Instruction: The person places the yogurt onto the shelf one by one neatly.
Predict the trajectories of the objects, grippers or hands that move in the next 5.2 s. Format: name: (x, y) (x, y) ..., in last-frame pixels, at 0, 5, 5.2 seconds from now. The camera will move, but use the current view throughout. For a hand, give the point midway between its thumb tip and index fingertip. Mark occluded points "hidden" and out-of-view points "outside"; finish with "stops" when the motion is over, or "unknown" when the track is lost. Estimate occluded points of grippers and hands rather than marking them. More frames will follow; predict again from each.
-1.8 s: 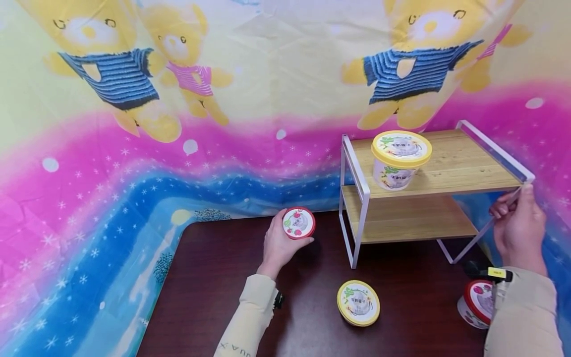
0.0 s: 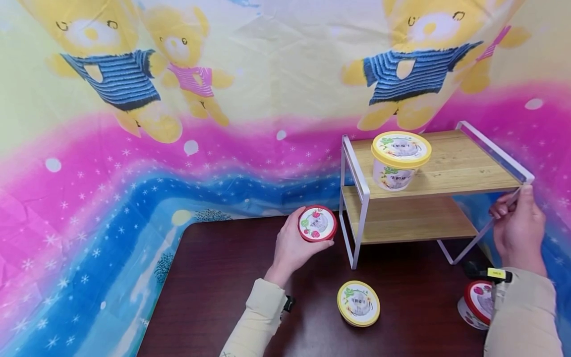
red-lidded yogurt cup: (317, 226) (401, 250) (400, 250)
left hand: (321, 224) (407, 250) (406, 248)

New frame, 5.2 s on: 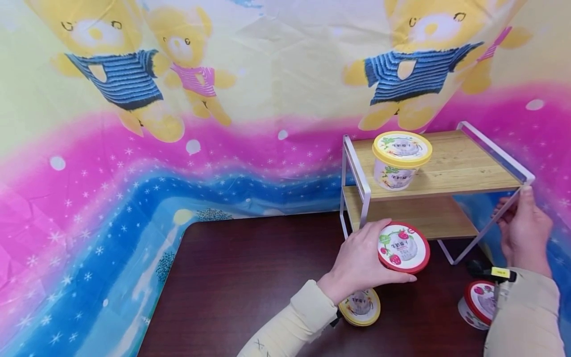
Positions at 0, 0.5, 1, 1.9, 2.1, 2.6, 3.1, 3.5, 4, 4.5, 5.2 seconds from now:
red-lidded yogurt cup: (401, 249) (403, 243) (407, 238) (411, 230) (410, 228) (406, 222) (404, 217) (402, 216) (401, 214) (400, 213) (396, 215)
left hand: (407, 248) (409, 241) (409, 236) (412, 230) (410, 227) (405, 219) (403, 214) (401, 212) (398, 210) (396, 209) (403, 207)

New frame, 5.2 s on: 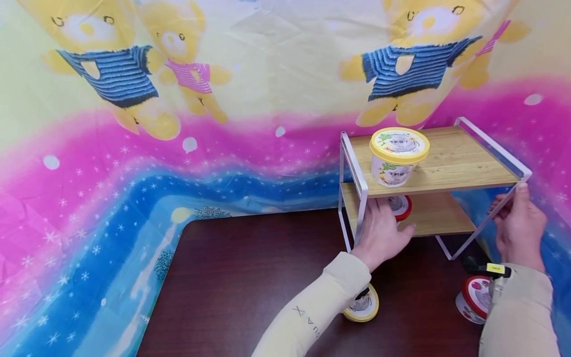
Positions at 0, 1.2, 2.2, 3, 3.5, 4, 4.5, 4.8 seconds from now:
left hand: (401, 204) (412, 218) (406, 224) (389, 220) (378, 217) (371, 206) (369, 197) (370, 193)

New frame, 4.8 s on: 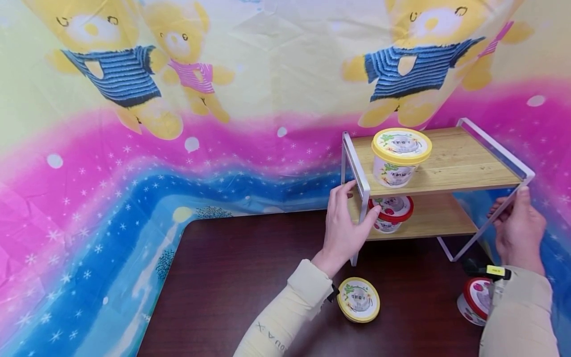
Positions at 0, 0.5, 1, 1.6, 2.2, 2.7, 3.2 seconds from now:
right hand: (516, 195) (516, 195) (516, 195) (515, 196) (517, 193) (532, 194) (533, 195)

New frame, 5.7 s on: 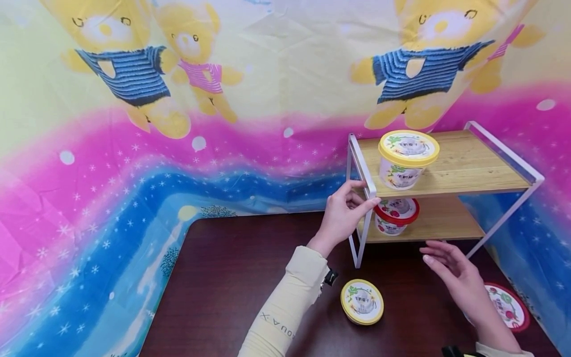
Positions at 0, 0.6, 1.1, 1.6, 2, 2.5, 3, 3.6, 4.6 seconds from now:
yellow-lidded yogurt cup: (362, 302) (362, 302) (362, 302) (362, 302) (362, 302) (362, 302) (361, 302) (361, 301) (375, 282)
right hand: (432, 250) (413, 261) (390, 272) (374, 288) (369, 294) (363, 299) (364, 304) (363, 304) (379, 278)

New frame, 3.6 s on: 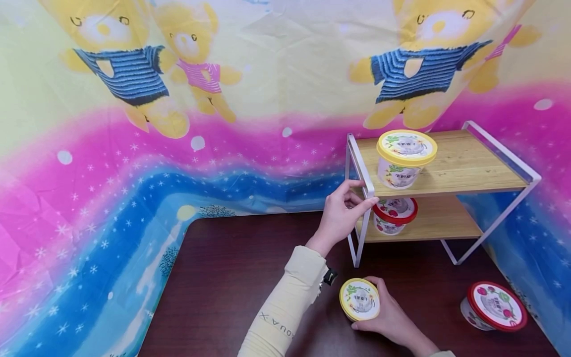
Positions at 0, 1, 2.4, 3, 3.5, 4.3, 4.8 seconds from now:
yellow-lidded yogurt cup: (360, 300) (374, 281) (401, 266) (430, 255) (438, 251) (453, 245) (459, 242)
right hand: (362, 303) (377, 277) (411, 262) (441, 251) (451, 247) (467, 242) (473, 240)

